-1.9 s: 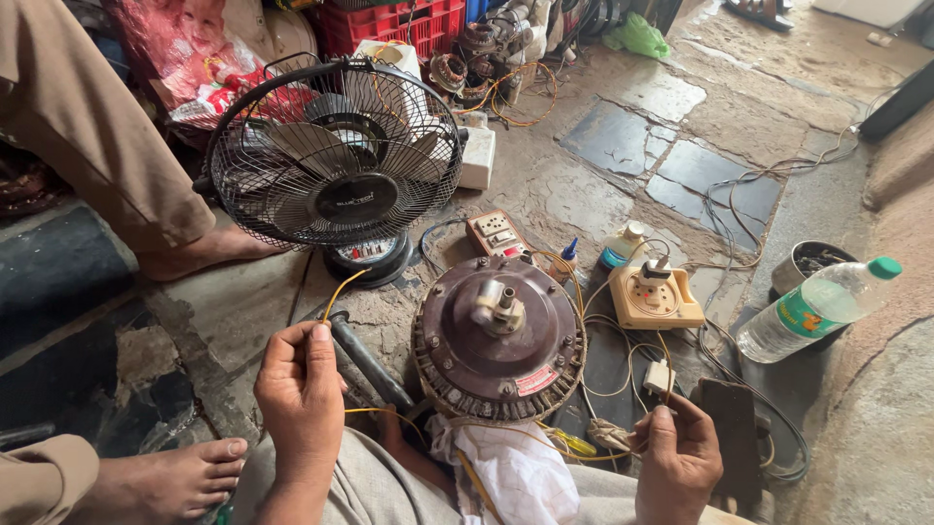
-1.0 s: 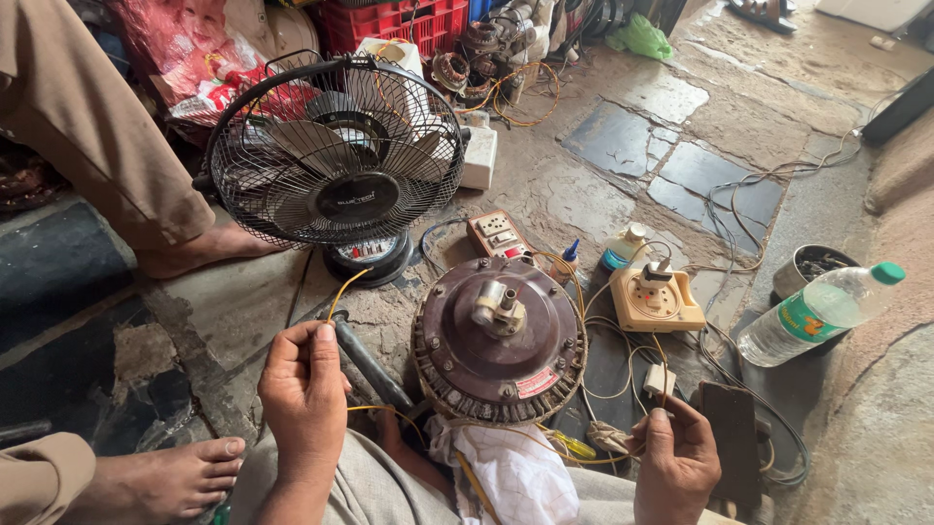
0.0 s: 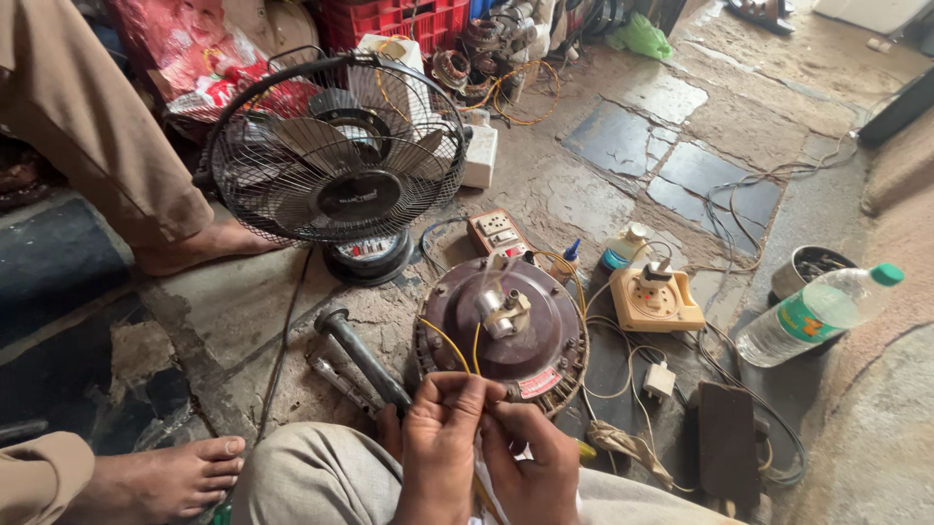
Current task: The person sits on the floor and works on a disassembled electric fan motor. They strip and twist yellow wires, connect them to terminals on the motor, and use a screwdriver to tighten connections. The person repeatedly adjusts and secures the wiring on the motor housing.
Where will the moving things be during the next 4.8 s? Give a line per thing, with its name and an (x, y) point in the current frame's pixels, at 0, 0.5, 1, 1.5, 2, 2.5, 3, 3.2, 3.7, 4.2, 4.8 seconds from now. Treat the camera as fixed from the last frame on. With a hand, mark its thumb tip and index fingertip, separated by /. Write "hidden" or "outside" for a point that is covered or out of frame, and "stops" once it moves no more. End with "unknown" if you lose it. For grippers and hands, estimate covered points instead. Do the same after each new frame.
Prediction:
yellow wire lead: (461, 362) (408, 350) (409, 349) (418, 349) (487, 368) (507, 382) (490, 379) (491, 386) (388, 332) (372, 352) (360, 340)
yellow wire lead: (476, 359) (426, 348) (427, 347) (435, 345) (506, 425) (542, 396) (551, 396) (520, 389) (594, 336) (383, 336) (374, 329)
left hand: (473, 382)/(477, 382) (418, 370)/(423, 368) (418, 367)/(424, 368) (427, 366)/(431, 367) (495, 383)/(495, 382) (491, 406)/(485, 398) (483, 398)/(475, 393) (493, 408)/(492, 407) (390, 350)/(396, 349) (378, 360)/(384, 358) (366, 345)/(372, 350)
right hand: (486, 421)/(497, 408) (516, 331)/(522, 321) (514, 334)/(520, 326) (517, 336)/(519, 324) (517, 436)/(517, 430) (529, 445)/(528, 446) (535, 445)/(535, 442) (514, 448)/(515, 445) (606, 326)/(602, 314) (514, 280)/(538, 271) (536, 254)/(553, 253)

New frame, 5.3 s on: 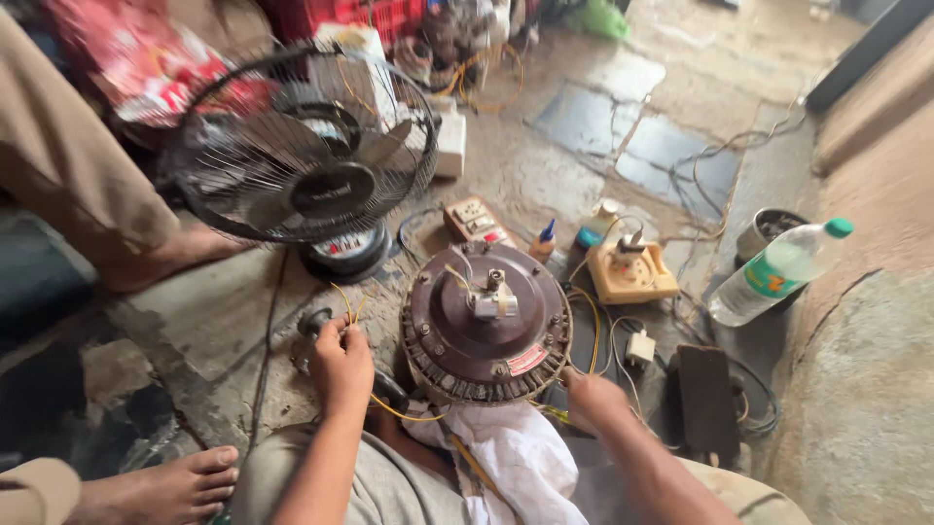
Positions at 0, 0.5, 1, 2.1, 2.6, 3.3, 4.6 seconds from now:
yellow wire lead: (349, 316) (324, 285) (382, 345) (382, 345) (382, 345) hidden hidden
yellow wire lead: (356, 311) hidden hidden (501, 324) (487, 365) (484, 346) (468, 355)
yellow-handled screwdriver: (556, 414) (553, 413) (618, 373) (549, 339) (524, 327) (526, 309) (521, 312)
left hand: (353, 319)/(354, 311) (380, 326)/(326, 285) (493, 301)/(485, 248) (506, 337)/(496, 329) (482, 332)/(473, 332) (460, 310)/(489, 251) (461, 313)/(481, 257)
right hand: (573, 392)/(566, 371) (554, 397)/(552, 395) (609, 400)/(610, 386) (526, 335)/(511, 317) (497, 328)/(502, 316) (509, 310)/(513, 299) (505, 310)/(504, 298)

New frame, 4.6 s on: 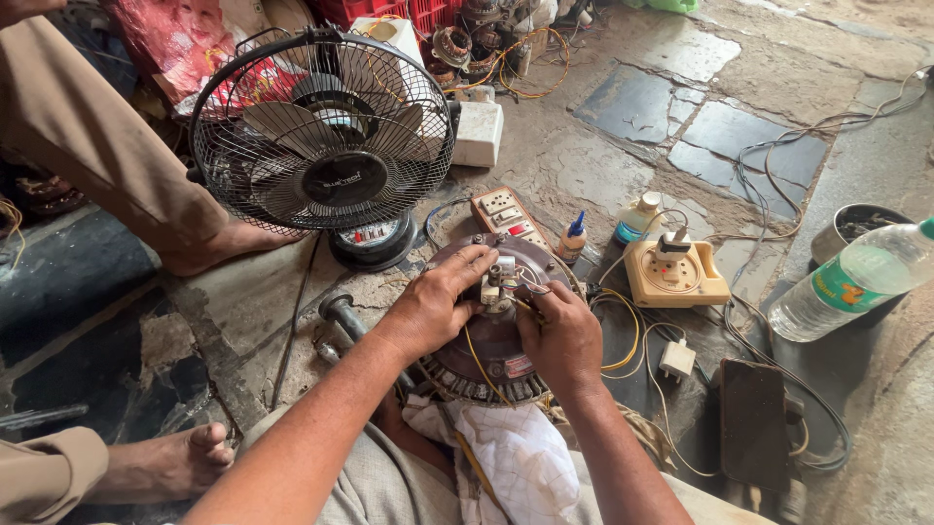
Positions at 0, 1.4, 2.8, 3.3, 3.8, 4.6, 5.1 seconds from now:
yellow-handled screwdriver: (530, 311) (521, 307) (527, 294) (528, 291) (527, 288) (524, 285) (524, 351)
left hand: (475, 308)/(497, 251) (477, 306)/(500, 250) (477, 304)/(500, 251) (479, 305)/(503, 251) (479, 303)/(502, 252) (475, 299)/(498, 248) (488, 317)/(527, 274)
right hand: (520, 307)/(521, 294) (517, 306)/(519, 296) (514, 303)/(517, 290) (514, 299)/(519, 290) (514, 299)/(518, 291) (516, 296)/(516, 280) (522, 369)/(528, 334)

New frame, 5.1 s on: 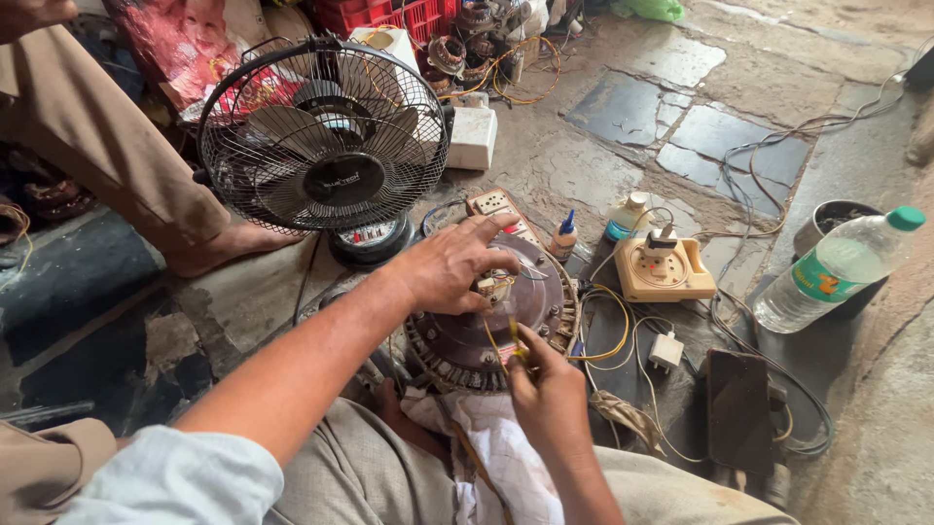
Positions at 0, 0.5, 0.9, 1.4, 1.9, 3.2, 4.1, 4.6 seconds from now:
yellow-handled screwdriver: (518, 344) (517, 346) (514, 347) (511, 344) (515, 348) (518, 322) stops
right hand: (516, 362)/(522, 328) (507, 348)/(513, 321) (504, 347)/(509, 321) (502, 344)/(509, 320) (504, 347)/(513, 321) (520, 332)/(520, 317) stops

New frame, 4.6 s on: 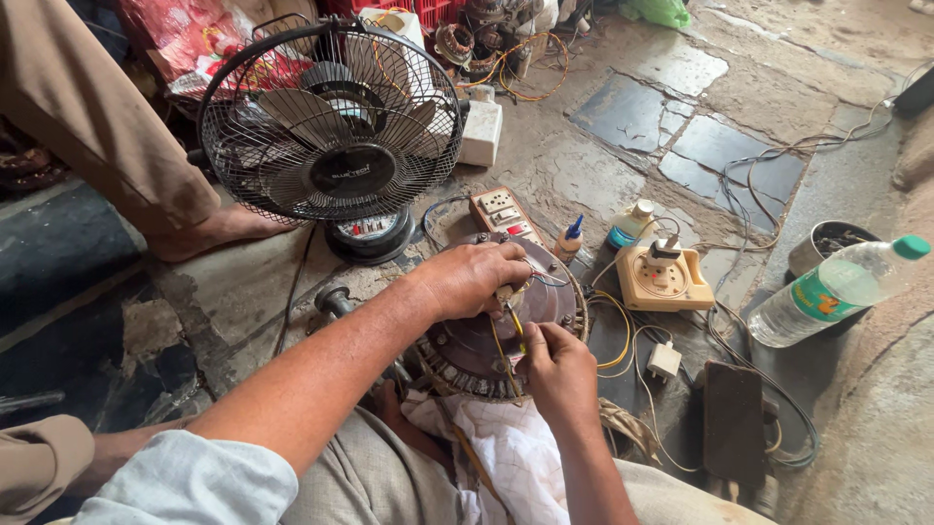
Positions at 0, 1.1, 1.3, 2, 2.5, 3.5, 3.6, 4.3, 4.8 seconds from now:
yellow-handled screwdriver: (520, 330) (604, 308) (593, 270) (588, 286) (574, 260) (558, 294) (552, 294) (544, 294) (545, 302)
left hand: (493, 313)/(526, 279) (514, 296)/(520, 251) (506, 277)/(515, 250) (532, 284)/(527, 268) (525, 286)/(522, 264) (523, 294)/(519, 286) (518, 299)/(515, 275) (505, 302)/(486, 256) (491, 303)/(490, 253)
right hand: (524, 330)/(519, 338) (568, 308)/(577, 294) (561, 269)/(564, 264) (568, 277)/(573, 280) (561, 256)/(569, 270) (532, 290)/(524, 270) (525, 292)/(521, 281) (519, 297)/(518, 287) (529, 307)/(527, 293)

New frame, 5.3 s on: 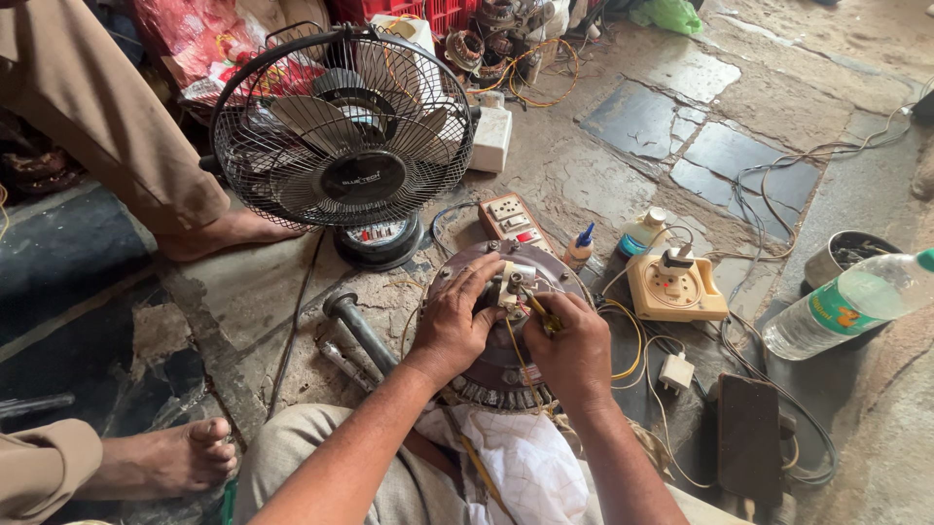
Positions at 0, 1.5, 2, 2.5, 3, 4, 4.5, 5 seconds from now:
yellow-handled screwdriver: (540, 311) (537, 342) (539, 342) (539, 338) (559, 292) (558, 296) (553, 300) (549, 295)
left hand: (505, 310)/(502, 261) (520, 314)/(516, 267) (521, 315)/(515, 267) (522, 316)/(517, 269) (517, 318)/(521, 272) unknown
right hand: (533, 317)/(533, 298) (539, 359)/(540, 343) (550, 348)/(541, 338) (535, 354)/(542, 340) (540, 300)/(543, 290) (538, 308)/(535, 305) (534, 307)/(534, 303) (530, 307)/(529, 301)

